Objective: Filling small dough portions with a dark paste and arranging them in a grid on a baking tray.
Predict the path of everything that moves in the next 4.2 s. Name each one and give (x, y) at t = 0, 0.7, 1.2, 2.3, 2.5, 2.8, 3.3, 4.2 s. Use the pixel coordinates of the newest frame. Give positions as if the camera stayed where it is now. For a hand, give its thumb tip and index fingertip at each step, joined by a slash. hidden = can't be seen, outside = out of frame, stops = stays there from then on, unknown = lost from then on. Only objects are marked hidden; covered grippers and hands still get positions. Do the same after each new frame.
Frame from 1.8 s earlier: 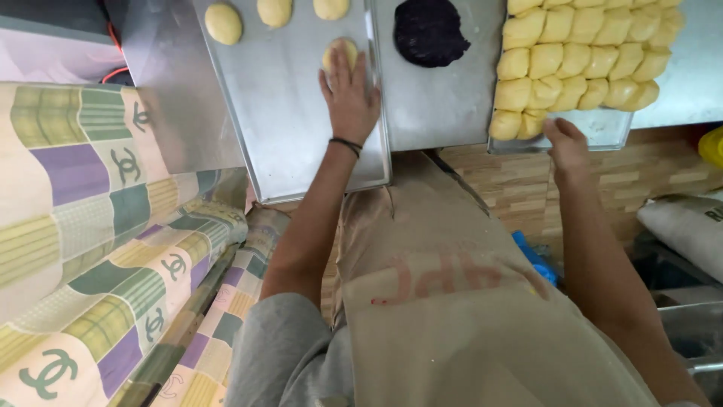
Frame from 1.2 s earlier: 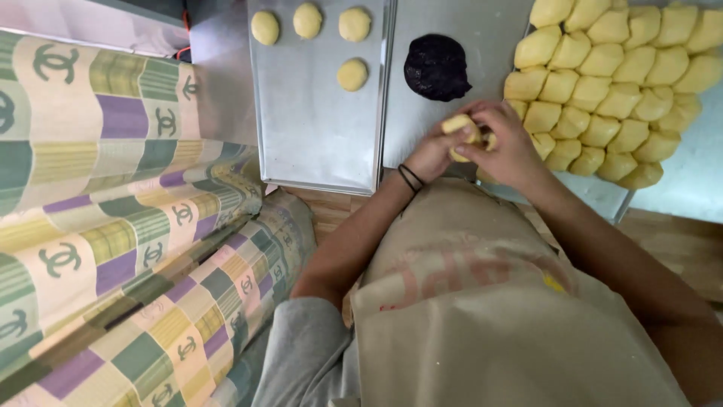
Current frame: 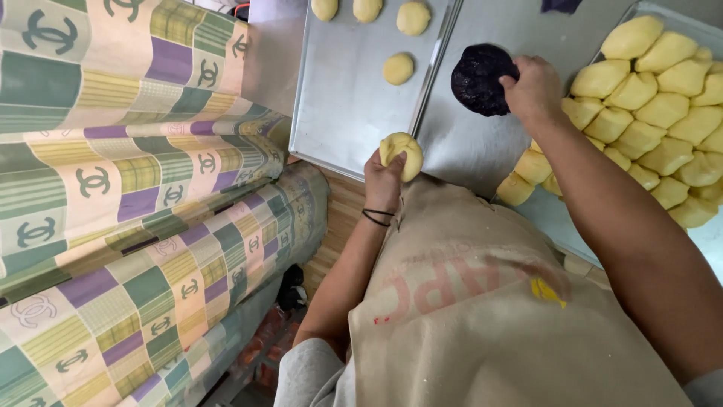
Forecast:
yellow dough portion: (401, 155) (413, 115) (428, 143) (483, 169) (510, 176) (470, 173) (458, 163) (365, 97)
small piece of dark paste: hidden (411, 130) (408, 150) hidden hidden hidden hidden hidden
left hand: (403, 152)/(403, 144) (391, 105)/(408, 93) (409, 147)/(420, 120) (483, 161)/(499, 153) (490, 201)/(523, 177) (459, 173)/(444, 109) (393, 163)/(391, 136) (330, 134)/(330, 120)
right hand: (503, 75)/(513, 61) (419, 133)/(417, 111) (419, 147)/(421, 131) (486, 202)/(490, 179) (496, 196)/(510, 187) (465, 193)/(463, 174) (452, 156)/(457, 163) (341, 98)/(342, 90)

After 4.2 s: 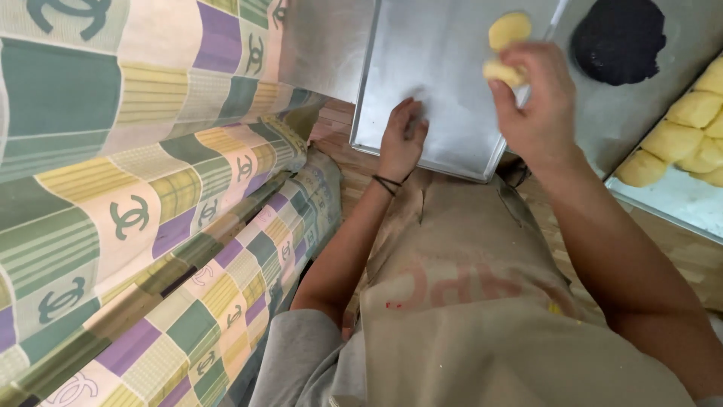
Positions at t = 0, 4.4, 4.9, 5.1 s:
yellow dough portion: (504, 72) (451, 10) stops
left hand: (424, 122)/(421, 104) (486, 138)/(488, 111) (375, 144)/(351, 136) (391, 147)/(372, 144)

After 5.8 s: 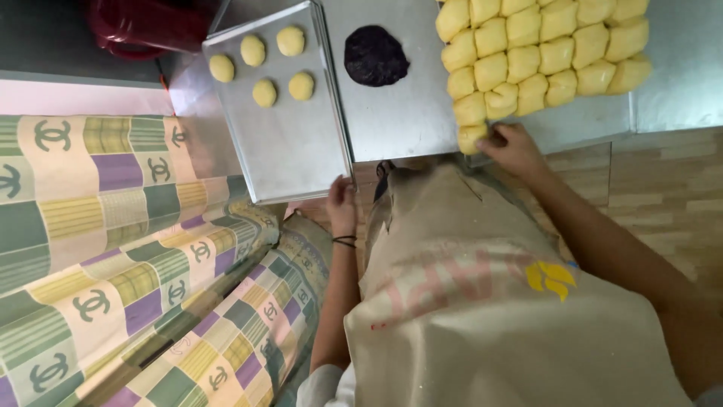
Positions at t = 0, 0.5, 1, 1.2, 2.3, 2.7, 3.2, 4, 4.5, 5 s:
yellow dough portion: (472, 139) (403, 158) (305, 175) (300, 188) (308, 155) (296, 130) (306, 137) (331, 123) (319, 134) (267, 141)
small piece of dark paste: hidden hidden hidden hidden (405, 85) (302, 126) (325, 134) hidden hidden hidden
left hand: (350, 192)/(343, 182) (405, 158)/(405, 142) (313, 177)/(314, 167) (308, 189)/(304, 182) (313, 158)/(304, 146) (311, 123)/(314, 105) (330, 123)/(321, 98) (341, 99)/(331, 81) (335, 101)/(338, 82) (312, 115)/(271, 67)
right hand: (477, 149)/(492, 133) (407, 160)/(418, 139) (391, 81)/(402, 60) (401, 74)/(403, 63) (406, 95)/(404, 82) (305, 147)/(300, 138) (327, 148)/(312, 114) (356, 130)/(346, 95) (343, 122)/(331, 104) (305, 127)/(301, 111)

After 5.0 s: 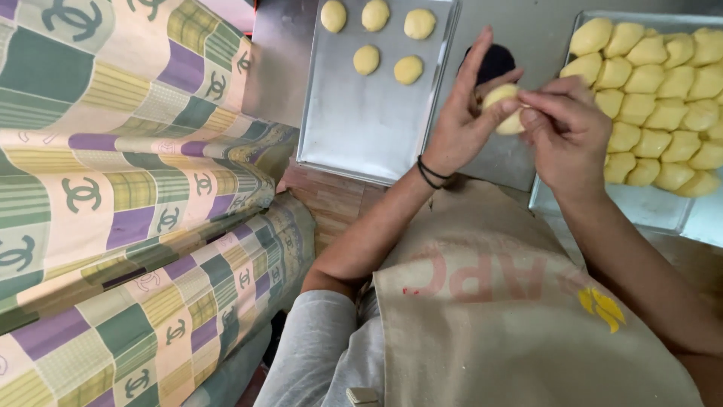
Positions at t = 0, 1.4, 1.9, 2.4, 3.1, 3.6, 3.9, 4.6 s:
yellow dough portion: (505, 109) (330, 61) (352, 60) (337, 57) stops
yellow dough portion: (699, 182) hidden hidden (698, 173) (666, 136) (427, 137) (412, 145) (433, 162)
left hand: (516, 102)/(494, 38) (330, 129)/(326, 117) (351, 68)/(347, 42) (352, 85)/(339, 57) (606, 129)/(610, 95) (434, 133)/(435, 131) (412, 139)/(412, 134) (429, 163)/(426, 151)
right hand: (520, 111)/(518, 94) (332, 70)/(326, 59) (456, 184)/(450, 185) (692, 186)/(713, 182) (646, 150)/(682, 120) (505, 90)/(525, 69) (511, 81)/(526, 70) (515, 90)/(523, 72)

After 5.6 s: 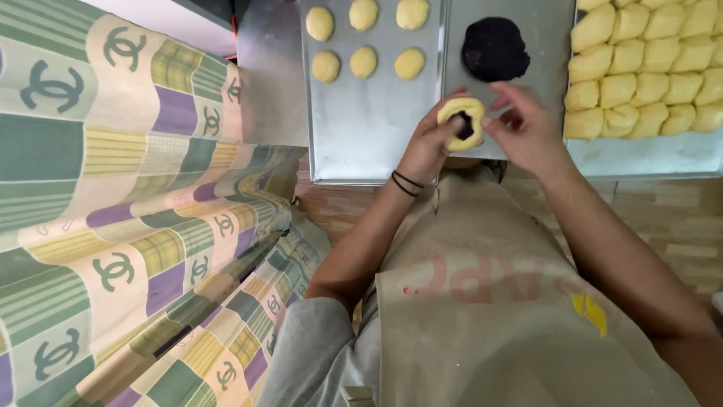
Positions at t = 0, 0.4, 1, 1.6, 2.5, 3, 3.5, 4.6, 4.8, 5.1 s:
yellow dough portion: (461, 123) (489, 110) (565, 103) (567, 98) (511, 148) (414, 108) hidden (417, 110) stops
yellow dough portion: (709, 118) (709, 118) (709, 118) (709, 118) (709, 118) (709, 118) (709, 118) (464, 114) (423, 150) (424, 158)
small piece of dark paste: (463, 124) (492, 118) hidden hidden hidden hidden hidden hidden hidden hidden
left hand: (464, 123)/(466, 96) (494, 126)/(498, 87) (608, 102)/(619, 82) (609, 105)/(568, 41) (397, 165)/(363, 139) (389, 141)/(367, 116) (441, 128)/(428, 96) (489, 103)/(491, 100) (455, 149)/(440, 135) (443, 150)/(440, 141)
right hand: (483, 119)/(484, 100) (503, 126)/(508, 101) (619, 102)/(628, 90) (619, 114)/(620, 94) (513, 112)/(525, 105) (411, 137)/(409, 127) (612, 171)/(610, 167) (541, 84)/(550, 55) (509, 86)/(527, 53) (514, 77)/(530, 54)

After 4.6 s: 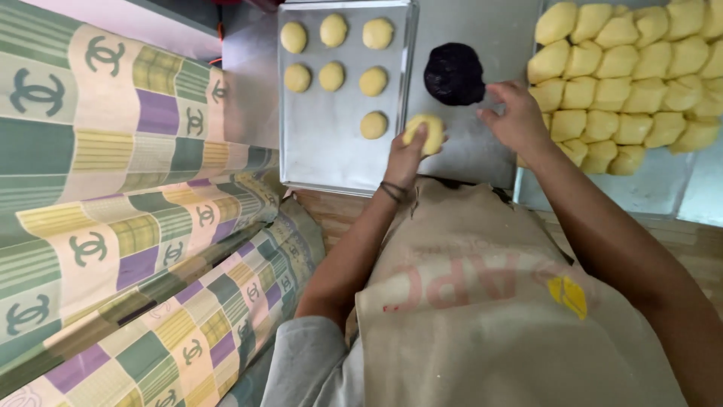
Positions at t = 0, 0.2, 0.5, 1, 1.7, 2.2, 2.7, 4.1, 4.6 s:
yellow dough portion: (424, 133) (381, 163) (377, 172) (387, 159) (414, 128) (440, 161) (467, 130) (473, 142) (479, 147)
small piece of dark paste: hidden hidden hidden hidden (445, 137) (412, 170) hidden hidden hidden
left hand: (427, 128)/(433, 125) (392, 168)/(384, 153) (376, 169)/(374, 159) (391, 150)/(382, 141) (393, 120)/(401, 116) (414, 167)/(419, 140) (453, 152)/(458, 125) (440, 161)/(438, 118) (406, 178)/(401, 152)
right hand: (478, 114)/(488, 87) (461, 111)/(478, 81) (469, 103)/(483, 83) (469, 109)/(481, 90) (451, 141)/(453, 113) (426, 157)/(428, 143) (456, 146)/(455, 140) (443, 159)/(447, 143) (453, 149)/(460, 146)

